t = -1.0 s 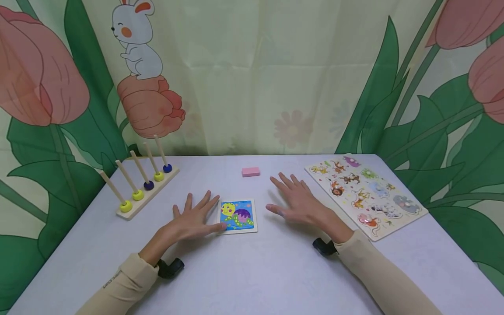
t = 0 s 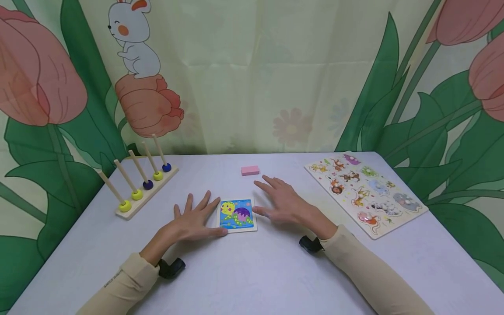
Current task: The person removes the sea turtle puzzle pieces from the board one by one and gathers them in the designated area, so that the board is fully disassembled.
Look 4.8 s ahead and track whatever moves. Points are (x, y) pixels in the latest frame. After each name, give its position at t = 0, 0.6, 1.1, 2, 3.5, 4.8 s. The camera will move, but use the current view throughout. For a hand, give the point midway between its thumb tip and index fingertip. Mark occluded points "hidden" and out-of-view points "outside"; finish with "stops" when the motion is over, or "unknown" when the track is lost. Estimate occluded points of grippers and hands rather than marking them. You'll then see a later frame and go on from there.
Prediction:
right hand: (256, 196) (246, 200) (242, 200) (234, 204) stops

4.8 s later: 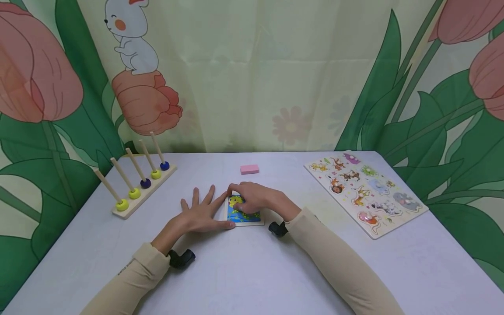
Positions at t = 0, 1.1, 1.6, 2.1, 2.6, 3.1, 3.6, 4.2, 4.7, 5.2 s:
yellow turtle head puzzle piece: (235, 200) (235, 199) (235, 200) (235, 199) (235, 200) (235, 199) (236, 199) (245, 199) (261, 199) (269, 199)
right hand: (232, 203) (235, 201) (235, 200) (235, 201) (235, 201) (234, 200) (236, 200) (247, 201) (264, 200) (272, 199)

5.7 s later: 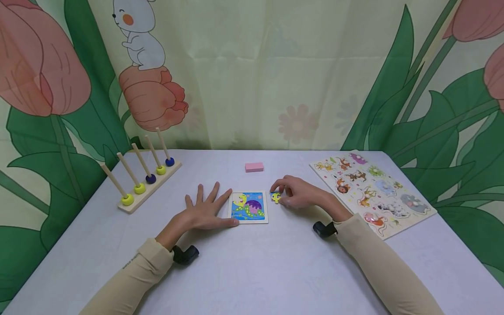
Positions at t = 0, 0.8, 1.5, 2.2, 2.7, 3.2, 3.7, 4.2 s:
right hand: (279, 198) (278, 198) (268, 197) (248, 198) (245, 200) stops

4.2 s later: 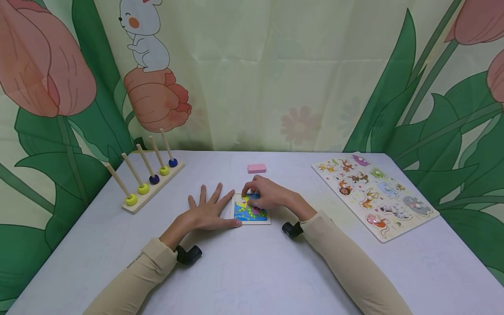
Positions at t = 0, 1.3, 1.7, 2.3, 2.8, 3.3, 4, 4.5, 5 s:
blue and yellow edge puzzle piece: (251, 196) (251, 196) (252, 196) (252, 196) (252, 197) (252, 196) (254, 196) (265, 197) (280, 197)
right hand: (248, 202) (250, 198) (251, 198) (252, 199) (252, 199) (252, 199) (256, 198) (266, 198) (282, 199)

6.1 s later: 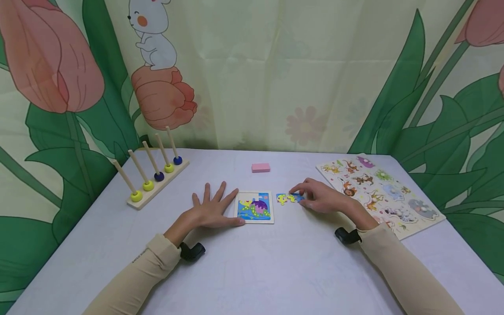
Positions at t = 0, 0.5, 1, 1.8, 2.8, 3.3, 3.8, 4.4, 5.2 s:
right hand: (299, 199) (299, 200) (299, 200) (294, 199) (269, 203) (264, 203) stops

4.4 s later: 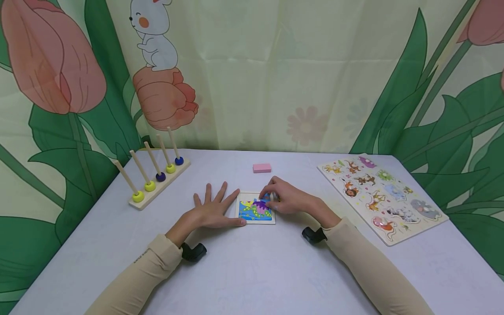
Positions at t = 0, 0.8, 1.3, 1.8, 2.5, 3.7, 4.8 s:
blue corner puzzle piece with pink detail: (266, 197) (266, 196) (266, 196) (265, 196) (267, 197) (292, 197) (312, 199)
right hand: (265, 204) (265, 201) (267, 198) (266, 199) (268, 198) (291, 198) (314, 201)

